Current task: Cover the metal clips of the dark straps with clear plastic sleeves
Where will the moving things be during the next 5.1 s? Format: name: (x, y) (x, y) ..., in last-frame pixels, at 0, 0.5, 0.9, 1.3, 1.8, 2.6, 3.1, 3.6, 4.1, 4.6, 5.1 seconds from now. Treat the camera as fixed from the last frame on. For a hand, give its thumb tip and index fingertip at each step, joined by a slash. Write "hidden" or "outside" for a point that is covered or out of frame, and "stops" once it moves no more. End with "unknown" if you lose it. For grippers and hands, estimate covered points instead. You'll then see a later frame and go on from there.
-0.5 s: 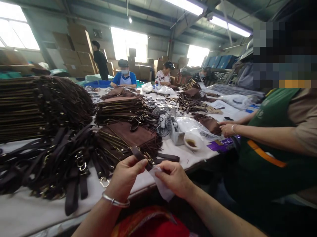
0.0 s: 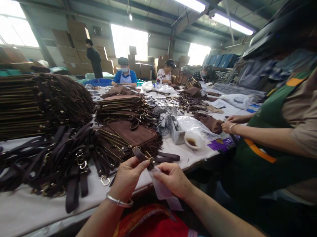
dark brown strap with metal clip: (142, 157) (147, 167) (149, 170) (151, 173) (150, 173) (146, 178) (143, 177) (142, 172) (141, 174) (141, 176) (139, 174)
clear plastic sleeve: (162, 188) (160, 190) (163, 200) (160, 184) (153, 180) (147, 183) (145, 182) (143, 176) (143, 176) (142, 179) (139, 177)
left hand: (151, 161)/(150, 157) (147, 162)/(152, 163) (142, 152)/(143, 150) (142, 152)/(144, 151) (149, 162)/(150, 165) (148, 172)/(149, 176) (147, 173)/(147, 176) (146, 173)/(147, 176) (148, 173)/(147, 177) (146, 173)/(146, 177) (142, 159)/(143, 163)
right hand: (154, 173)/(152, 175) (155, 179)/(154, 184) (156, 186)/(158, 193) (142, 153)/(142, 159) (139, 145)/(140, 147) (137, 152)/(140, 156) (137, 147)/(138, 155) (142, 150)/(144, 153) (142, 155)/(146, 161) (141, 159)/(143, 163) (145, 157)/(146, 161)

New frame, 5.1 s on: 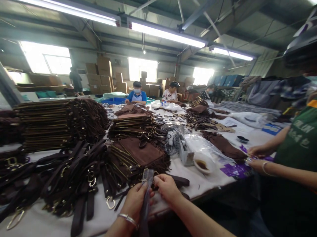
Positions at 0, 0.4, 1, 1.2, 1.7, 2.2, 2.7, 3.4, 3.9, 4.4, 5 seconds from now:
dark brown strap with metal clip: (147, 197) (146, 189) (149, 195) (150, 195) (147, 197) (150, 186) (151, 189) (152, 189) (150, 196) (148, 198) (146, 180)
clear plastic sleeve: (146, 201) (146, 192) (149, 199) (150, 199) (148, 201) (151, 198) (153, 208) (154, 204) (151, 208) (149, 208) (147, 175)
left hand: (150, 181)/(150, 185) (149, 182)/(150, 187) (148, 179)/(152, 184) (150, 181)/(153, 187) (150, 181)/(150, 184) (153, 167)/(154, 170) (152, 166)/(153, 168) (151, 169)/(153, 171) (150, 185)/(151, 189) (148, 179)/(150, 182) (146, 183)/(148, 189)
right hand: (153, 178)/(154, 182) (154, 172)/(152, 171) (150, 170)/(149, 177) (151, 168)/(149, 175) (152, 182)/(152, 188) (152, 205)/(149, 206) (157, 220)/(153, 223) (150, 198)/(153, 200) (147, 212)/(153, 207) (146, 218)/(150, 210) (148, 175)/(148, 182)

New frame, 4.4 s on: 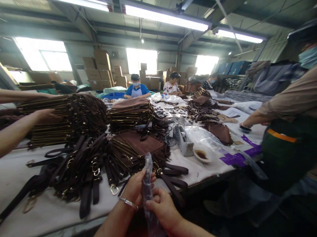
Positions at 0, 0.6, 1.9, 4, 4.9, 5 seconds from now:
dark brown strap with metal clip: (148, 185) (146, 169) (145, 172) (147, 169) (145, 175) (146, 175)
clear plastic sleeve: (149, 194) (147, 165) (145, 170) (148, 167) (147, 170) (147, 170)
left hand: (147, 168)/(150, 171) (146, 172)/(148, 177) (146, 174)/(149, 176) (146, 174)/(148, 180) stops
right hand: (146, 203)/(150, 196) (147, 165)/(147, 171) (145, 171)/(147, 181) (149, 160)/(151, 166) (145, 166)/(148, 172) (146, 169)/(148, 174)

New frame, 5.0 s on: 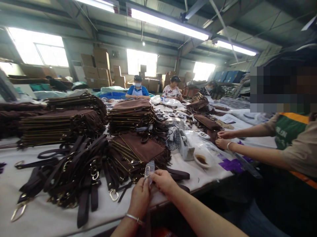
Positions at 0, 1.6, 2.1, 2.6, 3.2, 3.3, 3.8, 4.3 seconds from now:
dark brown strap with metal clip: (148, 180) hidden hidden (147, 176) (145, 176) (145, 177) (146, 177) (145, 192)
clear plastic sleeve: (150, 174) hidden hidden (149, 171) (145, 172) (145, 173) (148, 173) (143, 208)
right hand: (148, 173)/(151, 179) (190, 135)/(190, 136) unknown

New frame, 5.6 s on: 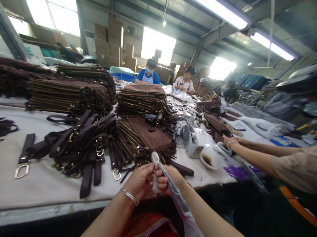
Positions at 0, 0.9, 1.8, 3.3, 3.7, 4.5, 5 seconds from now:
dark brown strap with metal clip: (169, 180) (169, 182) (169, 181) (154, 161) (159, 173) (153, 168) (152, 175)
clear plastic sleeve: (177, 196) (177, 197) (179, 195) (154, 158) (162, 192) (153, 168) (152, 175)
left hand: (157, 166)/(159, 166) (156, 168)/(152, 174) (155, 166)/(155, 170) (154, 165)/(154, 169) (156, 173)/(158, 169) (157, 165)/(156, 172) (156, 166)/(156, 170)
right hand: (157, 166)/(156, 168) (159, 165)/(158, 171) (159, 166)/(157, 172) (158, 170)/(156, 174) (156, 170)/(156, 173) (157, 158)/(155, 165) (156, 160)/(155, 162)

